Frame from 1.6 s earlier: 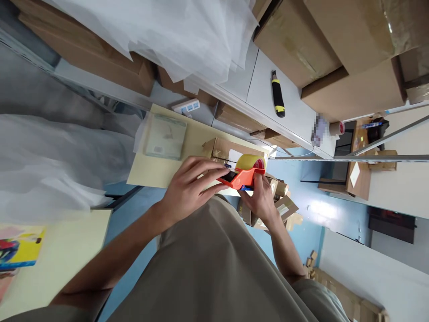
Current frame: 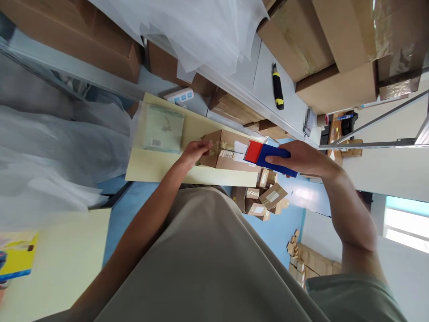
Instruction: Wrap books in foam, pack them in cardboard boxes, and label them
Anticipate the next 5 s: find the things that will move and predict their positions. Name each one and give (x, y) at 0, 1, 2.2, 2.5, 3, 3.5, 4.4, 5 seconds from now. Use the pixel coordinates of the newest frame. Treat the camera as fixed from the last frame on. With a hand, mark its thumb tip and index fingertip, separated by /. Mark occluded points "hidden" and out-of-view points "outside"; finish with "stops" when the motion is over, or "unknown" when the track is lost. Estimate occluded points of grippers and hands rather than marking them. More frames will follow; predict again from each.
orange and blue tape dispenser: (270, 157) (262, 156) (254, 157) (257, 157) (291, 161) (285, 165) (276, 163) (262, 159)
cardboard box with white labels: (231, 151) (232, 151) (241, 154) (240, 154) (248, 156) (251, 156) (236, 152) (241, 152)
left hand: (218, 143)/(210, 148) (221, 156)/(223, 146) (222, 148)/(217, 148) (220, 147)/(217, 148) (227, 146)/(225, 146) (234, 145)/(229, 147) (220, 142)/(213, 143) (223, 142)/(216, 143)
right hand: (262, 159)/(281, 167) (254, 158)/(274, 164) (253, 157)/(258, 157) (257, 158)/(261, 160) (293, 163)/(298, 166) (287, 165)/(290, 170) (276, 163)/(280, 167) (261, 161)/(263, 161)

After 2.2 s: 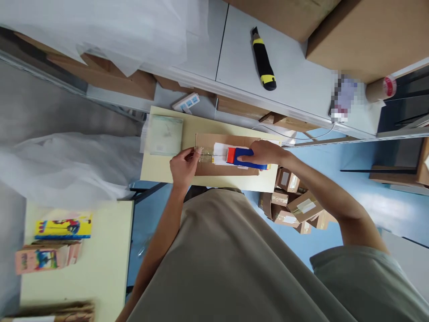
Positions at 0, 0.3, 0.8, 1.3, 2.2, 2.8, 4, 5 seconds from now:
orange and blue tape dispenser: (246, 158) (247, 159) (301, 163) (297, 168) (287, 164) (270, 159) (302, 83) (304, 84)
cardboard box with white labels: (227, 156) (228, 155) (241, 157) (245, 157) (226, 153) (228, 153) (240, 159) (228, 154)
left hand: (199, 150)/(198, 151) (197, 150)/(199, 151) (208, 148)/(208, 147) (214, 146)/(214, 148) (198, 144)/(195, 145) (200, 144)/(197, 145) (284, 128)/(291, 115) (199, 149)/(199, 155)
right hand: (238, 159)/(252, 159) (240, 161)/(253, 162) (294, 167)/(312, 171) (291, 169)/(304, 175) (282, 165)/(293, 171) (263, 162)/(270, 162) (303, 95)/(308, 78) (255, 156)/(251, 166)

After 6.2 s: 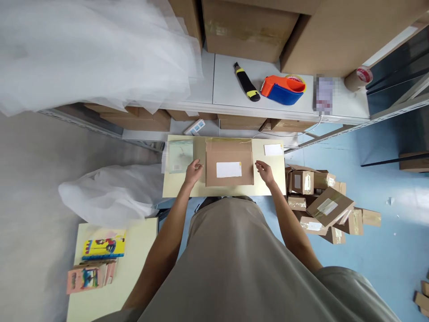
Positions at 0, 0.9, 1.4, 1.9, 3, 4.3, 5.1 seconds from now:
cardboard box with white labels: (229, 162) (231, 153) (231, 154) (228, 156) (252, 159) stops
foam-wrapped pale green book: (179, 155) (179, 155) (179, 155) (179, 155) (179, 155) (175, 161) (225, 147)
left hand: (203, 166)/(202, 160) (207, 171)/(206, 162) (216, 154)/(217, 147) (195, 160)/(196, 151) (170, 162)/(172, 160) unknown
right hand: (256, 164)/(253, 163) (256, 168)/(254, 169) (248, 155)/(246, 149) (270, 158)/(265, 153) (171, 168)/(170, 159) (174, 166)/(178, 164) (235, 157)/(230, 151)

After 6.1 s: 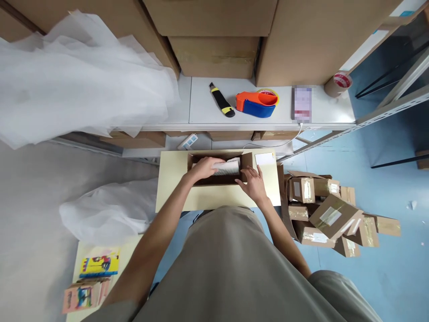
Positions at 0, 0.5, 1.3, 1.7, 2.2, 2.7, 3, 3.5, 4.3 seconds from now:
left hand: (217, 171)/(225, 162) (218, 178)/(227, 171) (207, 190)/(202, 173) (199, 174)/(187, 158) (198, 169)/(196, 162) (197, 173)/(196, 169) (198, 176)/(196, 171) (201, 167)/(199, 161) (237, 145)/(239, 140)
right hand: (237, 178)/(239, 173) (237, 179)/(238, 173) (229, 148)/(235, 138) (231, 158)/(232, 159) (239, 168)/(239, 163) (239, 173)/(242, 169) (240, 176)/(242, 172) (242, 168)/(241, 166) (252, 116)/(257, 112)

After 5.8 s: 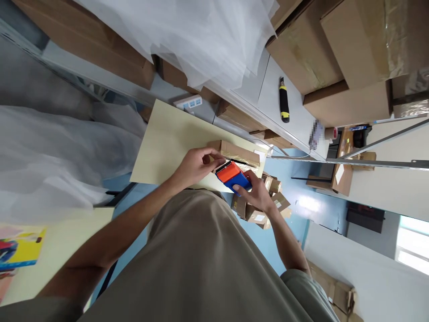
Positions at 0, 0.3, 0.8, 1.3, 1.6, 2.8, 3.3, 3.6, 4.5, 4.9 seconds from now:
orange and blue tape dispenser: (234, 177) (233, 178) (254, 163) (244, 163) (242, 165) (257, 167) (251, 167) (252, 166) (267, 172) (265, 171)
left hand: (227, 159)/(221, 162) (213, 157)/(210, 160) (210, 148)/(207, 152) (214, 153)/(214, 155) (210, 158)/(209, 150) (219, 164)/(221, 150) (220, 157)/(215, 151) (216, 154)/(212, 155) stops
right hand: (232, 186)/(240, 180) (232, 183)/(244, 181) (247, 164)/(265, 170) (238, 163)/(255, 166) (237, 165)/(252, 167) (251, 168)/(261, 169) (249, 168)/(251, 164) (249, 168)/(251, 165) (265, 173)/(267, 171) (264, 173)/(266, 171)

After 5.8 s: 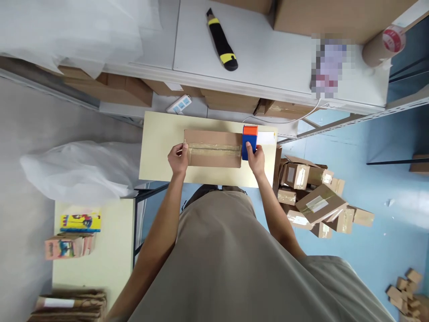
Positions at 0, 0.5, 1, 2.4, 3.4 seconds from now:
orange and blue tape dispenser: (249, 142) (245, 153) (241, 178) (241, 163) (255, 185)
cardboard box with white labels: (212, 148) (207, 152) (204, 160) (200, 138) (200, 138)
left hand: (185, 143)/(185, 146) (175, 159)/(178, 156) (173, 175)/(174, 172) (191, 169)/(190, 163) (244, 195)/(244, 189)
right hand: (247, 141)/(251, 149) (243, 154)/(244, 159) (239, 176)/(240, 183) (240, 167)/(244, 169) (252, 198)/(255, 184)

